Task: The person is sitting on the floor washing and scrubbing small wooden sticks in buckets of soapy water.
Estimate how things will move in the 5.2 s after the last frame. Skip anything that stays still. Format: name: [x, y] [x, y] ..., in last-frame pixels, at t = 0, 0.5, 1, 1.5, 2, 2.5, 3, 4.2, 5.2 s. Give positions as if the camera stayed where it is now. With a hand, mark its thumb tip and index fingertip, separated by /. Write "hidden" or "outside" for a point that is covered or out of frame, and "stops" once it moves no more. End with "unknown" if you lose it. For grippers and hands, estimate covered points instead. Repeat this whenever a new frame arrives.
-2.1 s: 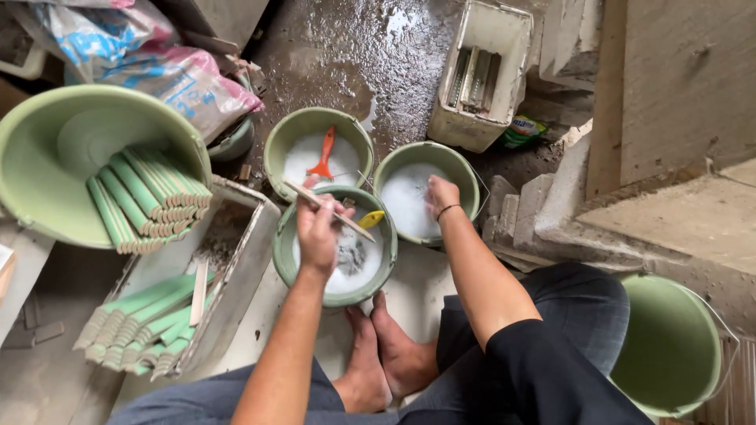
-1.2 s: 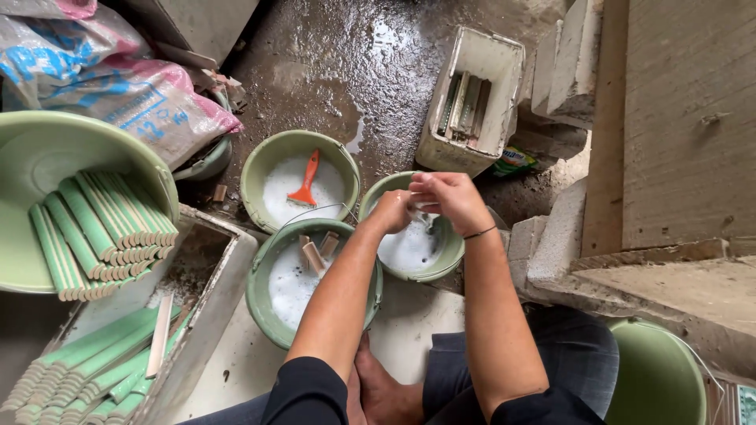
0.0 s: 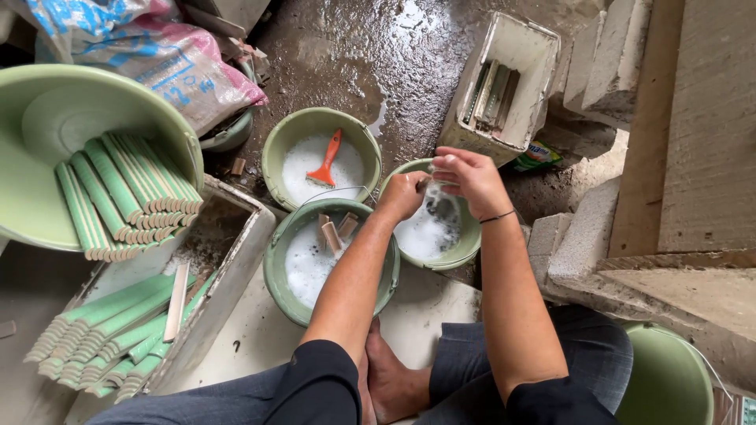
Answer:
left hand: [422, 185]/[431, 183] [432, 179]/[437, 177] [427, 184]/[434, 179] [427, 188]/[436, 183] [428, 191]/[437, 182] [423, 196]/[434, 178] [435, 194]/[435, 184] [433, 198]/[433, 155] [434, 183]/[442, 178]
right hand: [445, 158]/[439, 149] [447, 212]/[450, 212] [455, 165]/[446, 174] [464, 174]/[459, 166] [443, 211]/[440, 214] [440, 166]/[428, 164] [444, 208]/[449, 204] [435, 192]/[433, 190] [446, 213]/[447, 216]

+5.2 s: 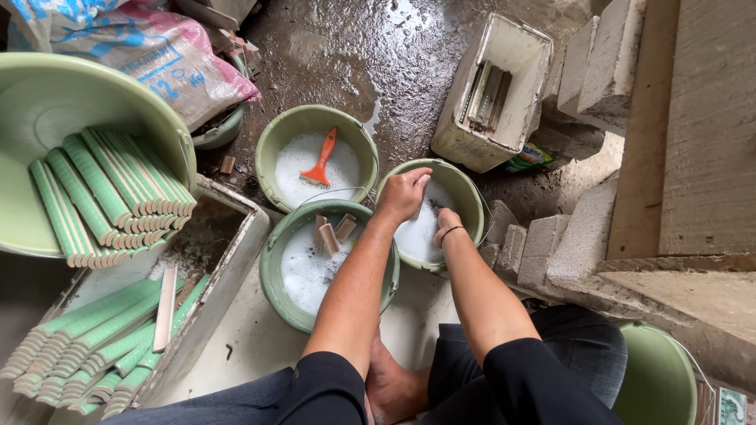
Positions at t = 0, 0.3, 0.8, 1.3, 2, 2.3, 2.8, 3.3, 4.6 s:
green and tan trim stick: [423, 191] [417, 202] [418, 199] [425, 184] [412, 182] [416, 201] [430, 187] [426, 173] [423, 182]
left hand: [425, 177]/[432, 172] [422, 182]/[430, 168] [423, 174]/[427, 159] [431, 180]/[425, 166] [407, 168]/[412, 154] [413, 176]/[423, 165] [421, 183]/[431, 174] [421, 180]/[436, 163] [424, 184]/[436, 170]
right hand: [434, 208]/[435, 211] [446, 172]/[438, 179] [417, 203]/[416, 196] [425, 188]/[423, 190] [435, 199]/[433, 202] [438, 159]/[428, 159] [428, 177]/[431, 171] [433, 198]/[428, 198] [438, 211]/[444, 211]

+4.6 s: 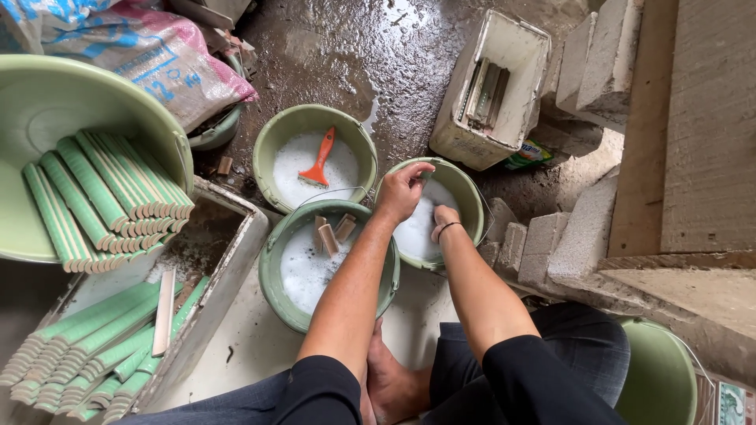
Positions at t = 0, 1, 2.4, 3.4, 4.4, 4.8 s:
green and tan trim stick: [419, 179] [425, 177] [425, 181] [431, 204] [429, 201] [447, 215]
left hand: [420, 181]/[432, 168] [419, 182]/[427, 171] [421, 185]/[427, 171] [428, 195]/[432, 178] [420, 192]/[424, 190] [447, 203]/[454, 194]
right hand: [435, 208]/[441, 209] [438, 193]/[434, 190] [428, 205]/[424, 208] [444, 188]/[444, 181] [448, 172]/[436, 177] [488, 183]/[479, 174]

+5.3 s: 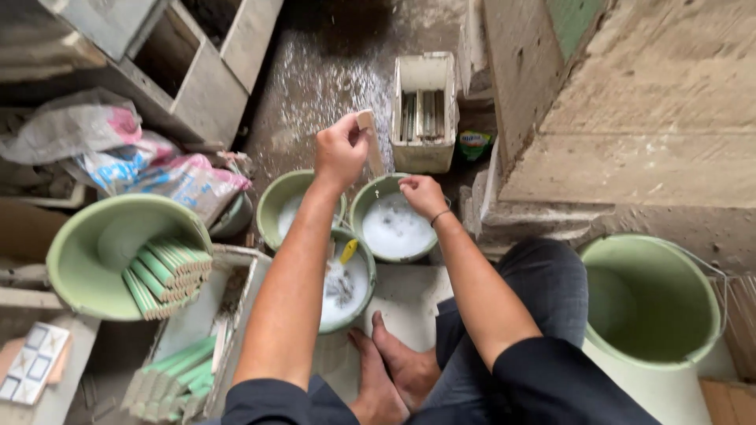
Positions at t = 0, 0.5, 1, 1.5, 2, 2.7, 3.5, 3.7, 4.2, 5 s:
green and tan trim stick: [371, 142] [373, 198] [375, 203] [342, 198] [109, 272] [111, 272] [112, 263] [114, 264] [117, 263] hidden
left hand: [363, 133]/[370, 125] [373, 194]/[374, 193] [371, 201]/[376, 203] [331, 198]/[329, 179] [106, 282]/[103, 269] [169, 279]/[155, 265] [170, 276]/[131, 258] [161, 287]/[122, 274] [167, 277]/[149, 262] [188, 249]/[172, 226]
right hand: [399, 187]/[398, 181] [397, 190]/[394, 186] [397, 191]/[394, 188] [400, 194]/[395, 190] [393, 194]/[389, 189] [391, 197]/[388, 191] [391, 195]/[388, 190] [390, 195]/[387, 190] [389, 196]/[386, 191] [377, 191]/[369, 185]

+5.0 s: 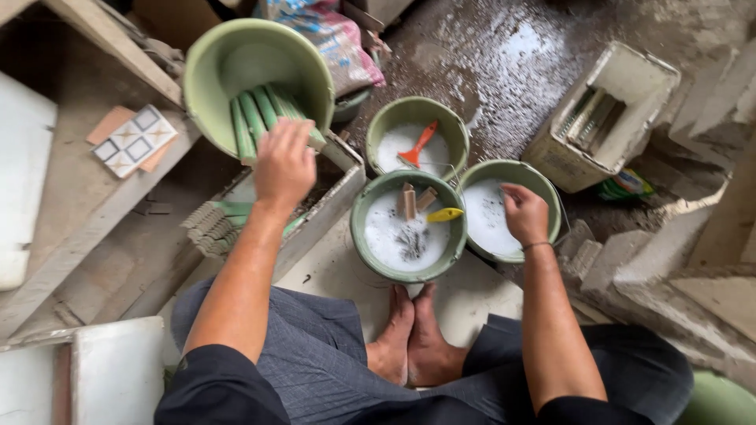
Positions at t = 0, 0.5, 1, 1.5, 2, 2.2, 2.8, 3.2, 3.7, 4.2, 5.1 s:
green and tan trim stick: [409, 204] [412, 205] [388, 215] [391, 210] [394, 212] [396, 213] [397, 215] [397, 211] [399, 210] stops
gray soapy scrubbing cloth: hidden [418, 240] [412, 232] [402, 207] [406, 217] [415, 218] [421, 218] [412, 209] [410, 210] [411, 207] [416, 214]
left hand: [310, 149]/[311, 120] [412, 199]/[412, 189] [381, 202]/[384, 195] [392, 208]/[396, 201] [394, 208]/[397, 202] [391, 208]/[394, 201] [387, 202]/[389, 195] [396, 205]/[400, 199] [399, 206]/[405, 199] [401, 208]/[407, 202] [390, 196]/[392, 191]
right hand: [506, 197]/[502, 185] [418, 243]/[415, 239] [419, 215]/[420, 218] [402, 218]/[402, 206] [411, 214]/[414, 209] [429, 206]/[427, 191] [424, 213]/[424, 206] [405, 214]/[408, 207] [409, 215]/[409, 207] stops

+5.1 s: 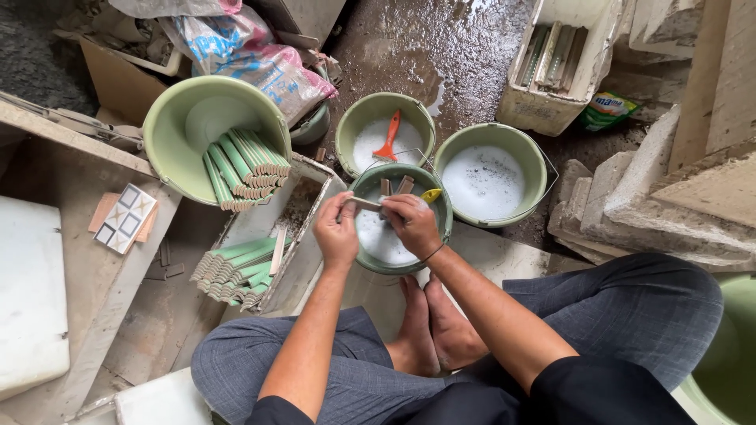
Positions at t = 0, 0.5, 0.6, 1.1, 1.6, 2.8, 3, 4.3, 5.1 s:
green and tan trim stick: [366, 204] [355, 200] [352, 198] [354, 201] [380, 214] [377, 207] [383, 201] stops
gray soapy scrubbing cloth: [386, 208] [388, 210] [391, 209] [402, 200] [409, 198] [390, 200] [399, 202] [388, 202] [391, 198]
left hand: [353, 199]/[354, 193] [325, 196]/[325, 189] [317, 197]/[317, 189] [311, 208]/[306, 198] [364, 227]/[367, 215] [376, 209]/[376, 206] [376, 204]/[380, 204] [378, 208]/[378, 194] [377, 211]/[381, 199]
right hand: [385, 208]/[381, 204] [389, 206]/[384, 200] [393, 204]/[388, 198] [403, 188]/[403, 177] [411, 187]/[409, 183] [393, 189]/[390, 188] [409, 183]/[404, 180] [380, 200]/[387, 182] [388, 200]/[391, 194]

